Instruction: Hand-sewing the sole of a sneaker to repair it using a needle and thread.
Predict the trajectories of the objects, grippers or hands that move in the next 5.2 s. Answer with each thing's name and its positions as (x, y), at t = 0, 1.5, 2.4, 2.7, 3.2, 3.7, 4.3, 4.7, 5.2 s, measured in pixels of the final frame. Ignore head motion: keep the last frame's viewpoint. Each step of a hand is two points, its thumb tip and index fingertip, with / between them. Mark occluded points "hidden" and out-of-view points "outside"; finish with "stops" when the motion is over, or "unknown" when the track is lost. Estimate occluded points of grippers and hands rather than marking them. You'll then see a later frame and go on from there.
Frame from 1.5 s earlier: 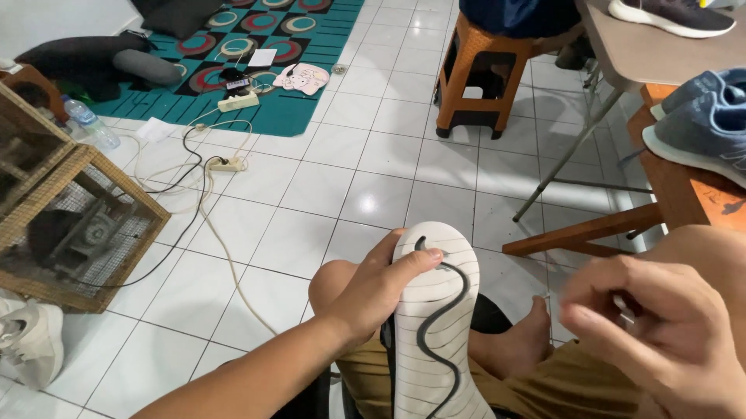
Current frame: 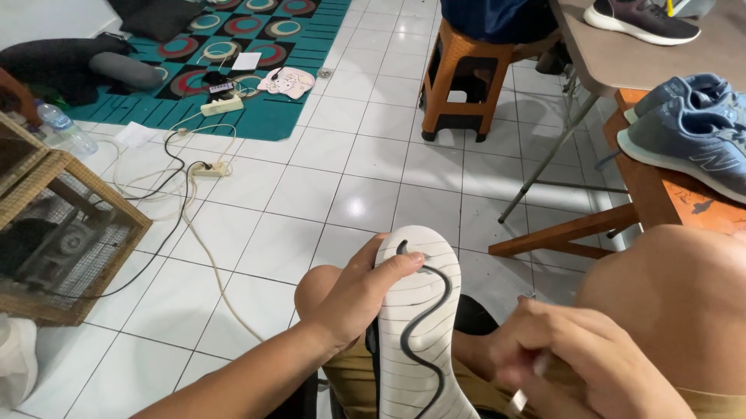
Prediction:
thin metal needle tool: (528, 384) (465, 345) (471, 322) (457, 345) (455, 352) (464, 337) (480, 319) (455, 350) (466, 335)
right hand: (501, 379)/(523, 371) (471, 331)/(468, 322) (508, 320)/(488, 313) (489, 339)/(474, 341) (474, 347)/(466, 348) (487, 328)/(470, 336) (509, 311)/(494, 315) (481, 344)/(457, 347) (498, 324)/(472, 328)

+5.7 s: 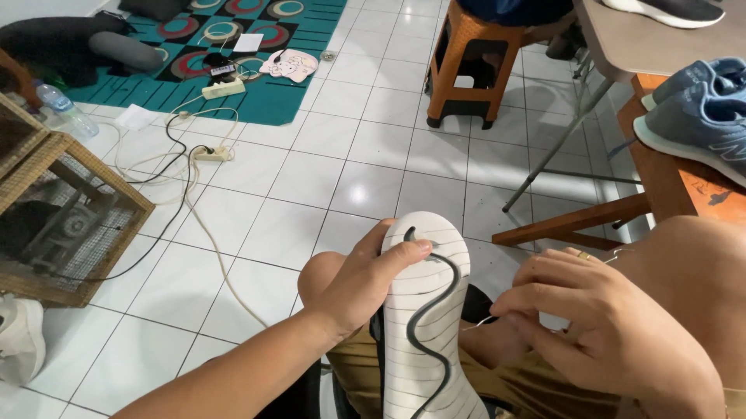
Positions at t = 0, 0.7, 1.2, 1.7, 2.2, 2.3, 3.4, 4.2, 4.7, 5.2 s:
thin metal needle tool: (484, 321) (460, 341) (465, 341) (472, 326) (483, 302) (474, 310) (428, 341) (463, 355) (461, 326) (424, 329)
right hand: (513, 312)/(496, 318) (481, 338)/(466, 342) (483, 338)/(466, 343) (494, 319)/(478, 319) (513, 298)/(496, 296) (505, 309)/(488, 308) (466, 354)/(436, 343) (493, 360)/(476, 356) (492, 340)/(466, 329) (462, 345)/(438, 325)

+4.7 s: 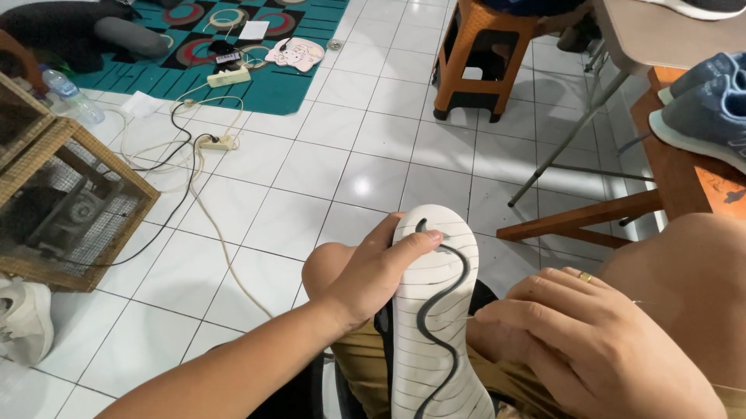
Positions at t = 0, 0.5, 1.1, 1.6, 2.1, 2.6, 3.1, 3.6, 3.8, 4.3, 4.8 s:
thin metal needle tool: (470, 318) (432, 320) (432, 324) (460, 339) (458, 319) (436, 300) (441, 302) (478, 292) (479, 294) (497, 304) (472, 287)
left hand: (434, 233)/(438, 234) (434, 231)/(434, 232) (433, 231)/(436, 233) (437, 235)/(440, 233) (433, 229)/(439, 230) (425, 215)/(438, 233) (425, 219)/(437, 235) (424, 221)/(437, 230) (452, 262)/(444, 231) (454, 268)/(449, 231) (419, 210)/(445, 230)
right hand: (502, 333)/(475, 322) (470, 337)/(446, 317) (469, 342)/(444, 319) (493, 349)/(471, 336) (498, 331)/(469, 317) (486, 306)/(454, 296) (498, 313)/(456, 298) (528, 310)/(496, 291) (524, 308)/(498, 284) (536, 306)/(517, 286) (538, 292)/(490, 282)

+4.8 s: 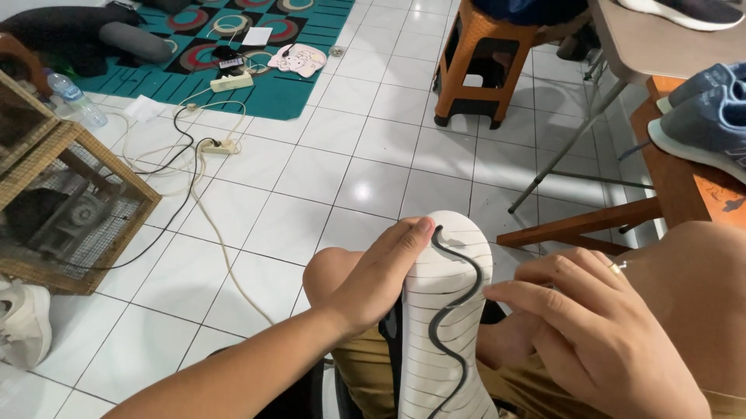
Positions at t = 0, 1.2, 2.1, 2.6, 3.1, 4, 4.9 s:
thin metal needle tool: (476, 293) (447, 291) (458, 297) (474, 292) (489, 277) (503, 262) (456, 281)
left hand: (423, 216)/(448, 236) (421, 211)/(450, 250) (442, 244)/(449, 242) (438, 243)/(444, 239) (434, 240)/(442, 237) (428, 224)/(446, 237) (442, 239)/(448, 246)
right hand: (540, 299)/(493, 289) (495, 303)/(465, 284) (509, 309)/(471, 294) (530, 295)/(487, 291) (530, 275)/(506, 274) (552, 262)/(522, 257) (506, 293)/(473, 279)

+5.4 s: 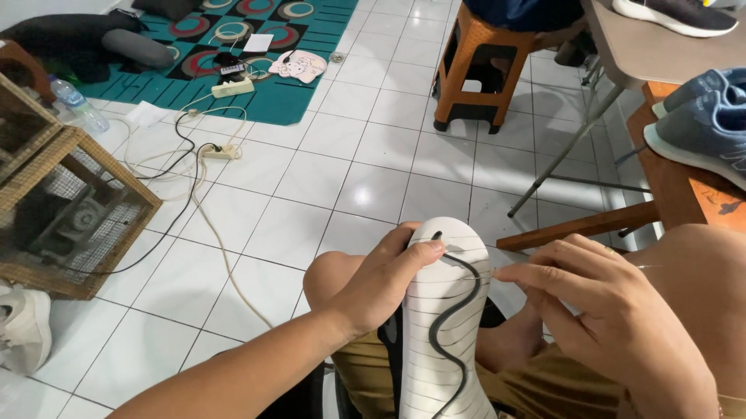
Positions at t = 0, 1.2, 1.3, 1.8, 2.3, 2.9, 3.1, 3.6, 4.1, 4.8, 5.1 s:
thin metal needle tool: (484, 276) (494, 271) (493, 271) (496, 273) (479, 268) (444, 271) (460, 271) (470, 270) (495, 270) stops
left hand: (435, 241)/(444, 244) (420, 221)/(444, 246) (419, 221)/(444, 247) (419, 223)/(445, 244) (420, 221)/(446, 249) (426, 225)/(448, 240) (439, 235)/(446, 243) (433, 238)/(443, 249) (431, 243)/(435, 257) stops
right hand: (535, 283)/(501, 273) (539, 273)/(513, 266) (536, 273)/(512, 266) (536, 273)/(513, 267) (525, 271)/(498, 262) (501, 279)/(464, 268) (504, 280)/(478, 268) (516, 277)/(487, 264) (544, 276)/(513, 266) stops

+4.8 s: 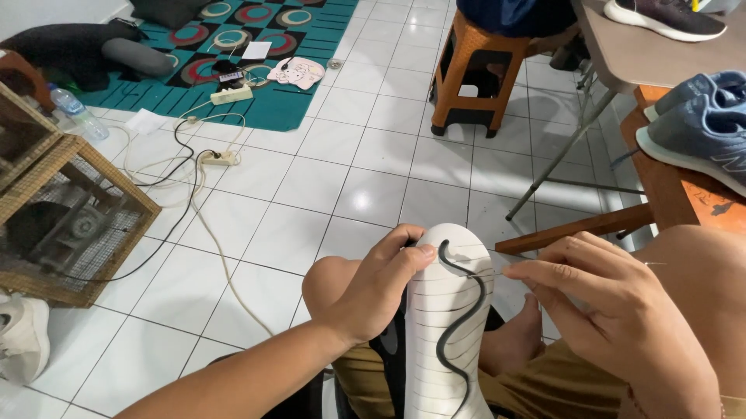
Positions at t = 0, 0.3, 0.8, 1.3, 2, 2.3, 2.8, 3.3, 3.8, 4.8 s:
thin metal needle tool: (493, 275) (493, 275) (503, 270) (504, 272) (506, 272) (516, 268) (517, 270) (494, 268) (467, 276) (482, 282)
left hand: (428, 247)/(433, 261) (427, 246)/(435, 260) (434, 248)/(441, 245) (446, 277)/(442, 246) (450, 287)/(442, 247) (433, 269)/(429, 230) (443, 288)/(429, 226) (466, 320)/(460, 260) stops
right hand: (537, 280)/(510, 270) (540, 279)/(511, 272) (541, 271)/(525, 264) (543, 274)/(524, 266) (549, 271)/(527, 267) (553, 264)/(540, 263) (549, 268)/(539, 265) (536, 269)/(513, 263) (512, 286)/(481, 274) (524, 287)/(500, 276)

